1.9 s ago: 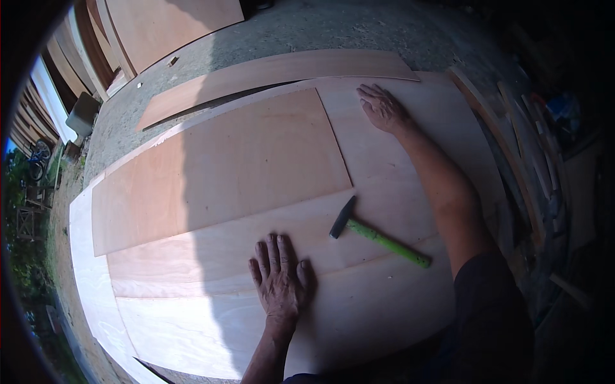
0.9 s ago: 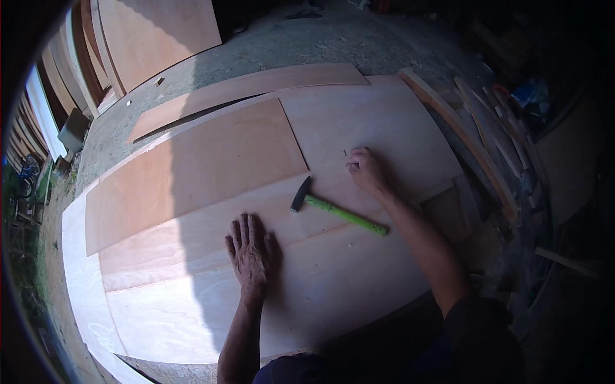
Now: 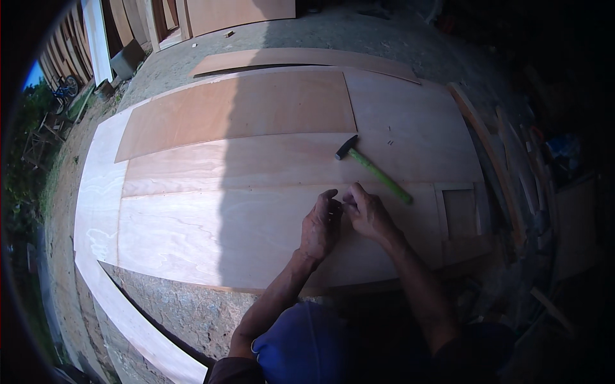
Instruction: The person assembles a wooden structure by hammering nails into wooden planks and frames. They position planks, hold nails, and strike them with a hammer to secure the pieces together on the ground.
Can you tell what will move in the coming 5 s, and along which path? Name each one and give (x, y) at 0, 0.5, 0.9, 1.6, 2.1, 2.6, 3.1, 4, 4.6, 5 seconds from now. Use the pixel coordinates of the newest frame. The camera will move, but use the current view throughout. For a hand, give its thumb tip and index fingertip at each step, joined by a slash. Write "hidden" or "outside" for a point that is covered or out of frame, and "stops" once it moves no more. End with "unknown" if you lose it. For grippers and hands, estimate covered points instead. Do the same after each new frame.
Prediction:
green-handled hammer: (368, 166) (368, 166) (363, 161) (323, 190) (316, 187) (337, 186) (306, 188) (404, 127) (371, 157) (370, 158)
small metal nail: (344, 202) (324, 197) hidden hidden hidden hidden hidden hidden hidden hidden
small metal nail: hidden hidden hidden hidden hidden hidden hidden (390, 144) (361, 180) (359, 181)
left hand: (338, 211)/(333, 193) (329, 211)/(319, 192) (299, 192)/(290, 176) (299, 191)/(293, 175) (300, 191)/(286, 174) (291, 190)/(277, 171) (292, 190)/(278, 172) (295, 195)/(286, 170) (347, 190)/(342, 169) (357, 185)/(350, 168)
right hand: (345, 205)/(349, 196) (337, 208)/(332, 198) (378, 176)/(380, 160) (336, 218)/(337, 191) (339, 221)/(331, 187) (333, 218)/(336, 186) (337, 221)/(327, 192) (389, 144)/(391, 142) (359, 181)/(365, 186) (358, 181)/(362, 180)

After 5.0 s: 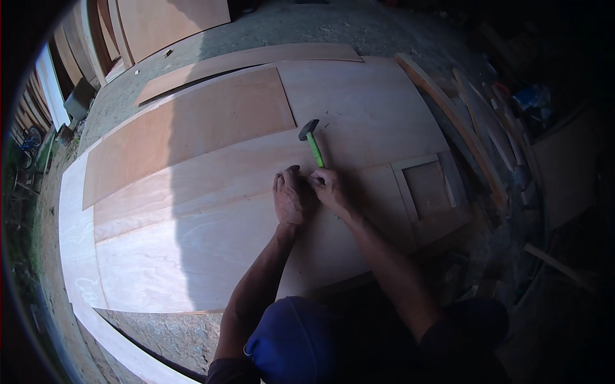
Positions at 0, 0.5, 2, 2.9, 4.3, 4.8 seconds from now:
green-handled hammer: (316, 152) (327, 178) (323, 175) (395, 205) (413, 198) (410, 198)
small metal nail: hidden hidden hidden hidden (304, 140) (344, 163)
left hand: (308, 183)/(297, 168) (302, 186)/(296, 172) (294, 187)/(280, 168) (311, 138)/(311, 132) (305, 141)/(303, 134) (343, 169)/(344, 162)
right hand: (307, 179)/(312, 177) (342, 211)/(339, 181) (337, 217)/(332, 185) (407, 227)/(405, 206) (411, 221)/(416, 201) (410, 221)/(416, 199)

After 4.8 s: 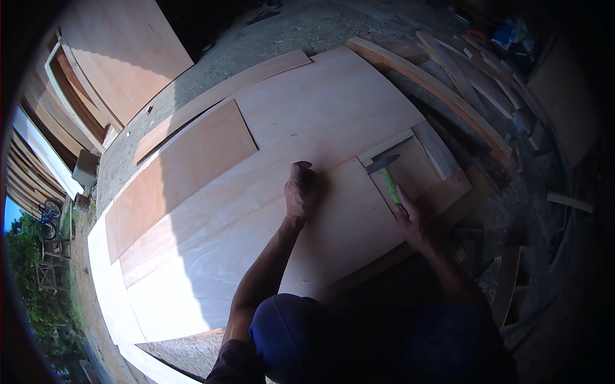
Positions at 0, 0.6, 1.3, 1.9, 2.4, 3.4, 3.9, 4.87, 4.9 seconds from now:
green-handled hammer: (390, 185) (334, 176) (348, 181) (336, 174) (353, 180) (361, 178) (374, 172) (166, 306) (164, 311)
small metal nail: hidden hidden hidden hidden hidden (303, 129) (191, 255) (168, 332) (167, 331)
left hand: (312, 176)/(310, 170) (314, 171)/(312, 175) (303, 186)/(297, 164) (308, 179)/(300, 162) (291, 139)/(290, 131) (300, 141)/(299, 135) (194, 254)/(187, 249) (168, 333)/(168, 336) (168, 332)/(168, 336)
right hand: (396, 209)/(398, 184) (357, 210)/(349, 181) (355, 211)/(349, 182) (358, 210)/(349, 180) (363, 207)/(362, 181) (369, 205)/(369, 182) (388, 196)/(383, 177) (187, 307)/(168, 297) (185, 312)/(165, 303)

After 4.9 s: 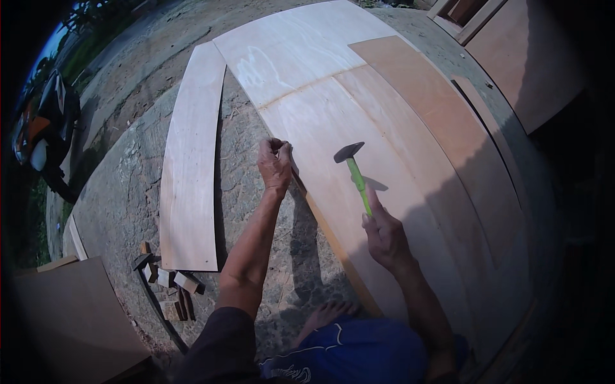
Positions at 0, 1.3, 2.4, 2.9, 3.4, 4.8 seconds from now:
green-handled hammer: (357, 178) (303, 143) (414, 221) stops
left hand: (285, 145)/(278, 145) (291, 164)/(277, 159) (373, 210)/(366, 187) (382, 269)/(384, 251) unknown
right hand: (370, 219)/(376, 186) (319, 187)/(317, 154) (450, 295)/(460, 282) outside outside outside

